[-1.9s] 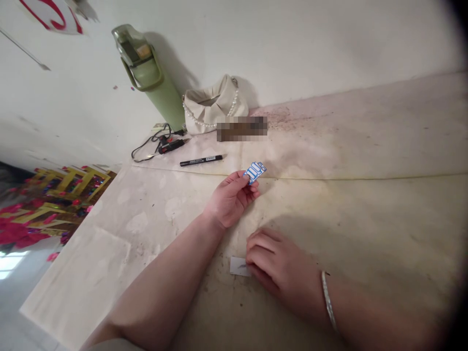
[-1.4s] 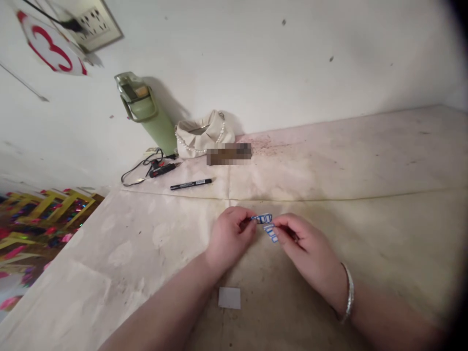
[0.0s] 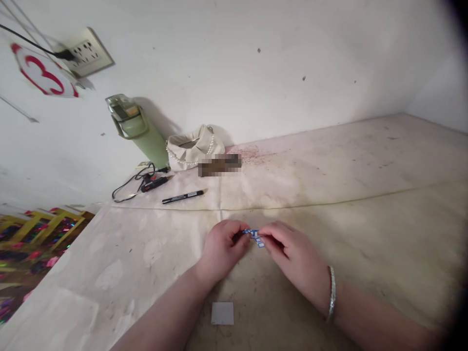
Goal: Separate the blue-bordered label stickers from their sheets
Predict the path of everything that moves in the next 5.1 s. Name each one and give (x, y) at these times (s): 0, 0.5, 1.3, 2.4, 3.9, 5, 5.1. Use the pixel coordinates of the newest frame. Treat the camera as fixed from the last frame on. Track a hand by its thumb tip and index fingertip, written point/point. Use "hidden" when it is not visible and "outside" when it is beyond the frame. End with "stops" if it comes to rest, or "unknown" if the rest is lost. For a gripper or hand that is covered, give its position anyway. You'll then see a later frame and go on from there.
stack of blue-bordered label sheets: (252, 232) (253, 233) (255, 237) (262, 242) (257, 231) (255, 234) (255, 235)
left hand: (247, 236)/(250, 235) (246, 236)/(252, 235) (253, 239)/(260, 242) (256, 239)/(261, 243) (250, 232)/(252, 236) (247, 238)/(252, 235) (248, 239)/(253, 236)
right hand: (263, 236)/(257, 240) (267, 238)/(261, 241) (261, 239)/(258, 231) (256, 246)/(247, 233) (254, 249)/(255, 233) (262, 240)/(258, 222) (262, 241)/(260, 220)

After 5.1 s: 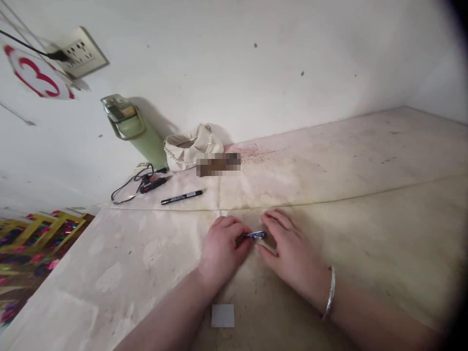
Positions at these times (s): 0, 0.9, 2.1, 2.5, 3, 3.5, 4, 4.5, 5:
stack of blue-bordered label sheets: (255, 235) (251, 233) (262, 237) (264, 231) (240, 216) (242, 218) stops
white-backed blue label sheet: (223, 315) (223, 315) (223, 315) (223, 315) (223, 315) (223, 309) (226, 293) (233, 289) (252, 260)
left hand: (248, 239)/(252, 236) (247, 238)/(252, 236) (241, 241)/(259, 230) (252, 238)/(255, 223) (238, 221)/(239, 221) (239, 222)/(239, 223) stops
right hand: (262, 241)/(260, 219) (259, 258)/(259, 224) (265, 237)/(263, 240) (266, 233)/(264, 236) (261, 248)/(256, 240) outside/(217, 337) (243, 327)/(223, 319) (240, 309)/(231, 316) (256, 261)/(245, 245)

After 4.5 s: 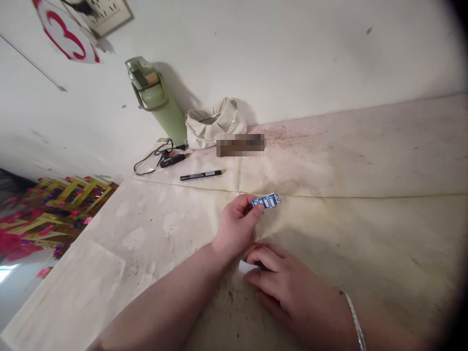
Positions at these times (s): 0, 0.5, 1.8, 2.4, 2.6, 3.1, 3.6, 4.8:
stack of blue-bordered label sheets: (266, 202) (267, 203) (283, 221) (282, 219) (282, 220) (280, 220) (279, 219) (285, 221)
white-backed blue label sheet: (249, 267) (275, 243) (285, 226) (282, 228) (282, 228) (282, 230) (282, 228) hidden
left hand: (263, 204)/(262, 207) (263, 206)/(264, 208) (279, 226)/(280, 226) (284, 227)/(282, 227) (287, 227)/(283, 229) (285, 228)/(282, 230) (284, 226)/(285, 228) (278, 222)/(283, 222)
right hand: (256, 286)/(246, 291) (279, 245)/(270, 228) (288, 227)/(287, 218) (290, 225)/(291, 231) (290, 224)/(291, 231) (291, 225)/(291, 230) (290, 224)/(291, 230) (285, 226)/(283, 212)

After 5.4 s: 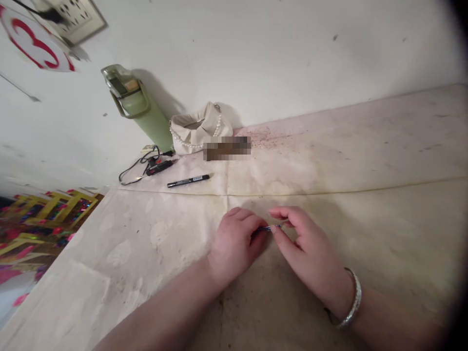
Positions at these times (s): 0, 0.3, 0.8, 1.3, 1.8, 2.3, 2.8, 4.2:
stack of blue-bordered label sheets: (268, 228) (266, 229) (264, 231) (263, 231) (263, 230) (258, 231) stops
right hand: (275, 226)/(270, 214) (275, 226)/(269, 215) (274, 226)/(268, 219) (275, 226)/(267, 220) (273, 226)/(266, 222) (255, 250)/(260, 216) stops

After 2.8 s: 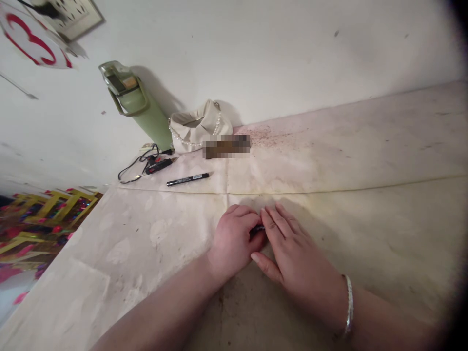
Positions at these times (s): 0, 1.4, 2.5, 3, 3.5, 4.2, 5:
right hand: (252, 251)/(262, 214) (255, 249)/(261, 214) (268, 234)/(258, 219) stops

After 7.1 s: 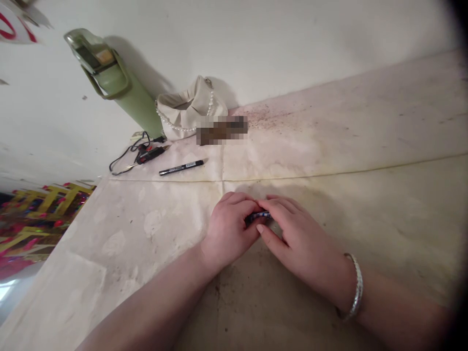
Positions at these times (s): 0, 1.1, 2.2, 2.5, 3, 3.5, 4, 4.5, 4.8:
right hand: (263, 223)/(256, 205) (262, 223)/(255, 205) (264, 223)/(257, 211) (268, 218)/(259, 214) (269, 215)/(265, 219) (268, 219)/(262, 216) (268, 218)/(259, 212) stops

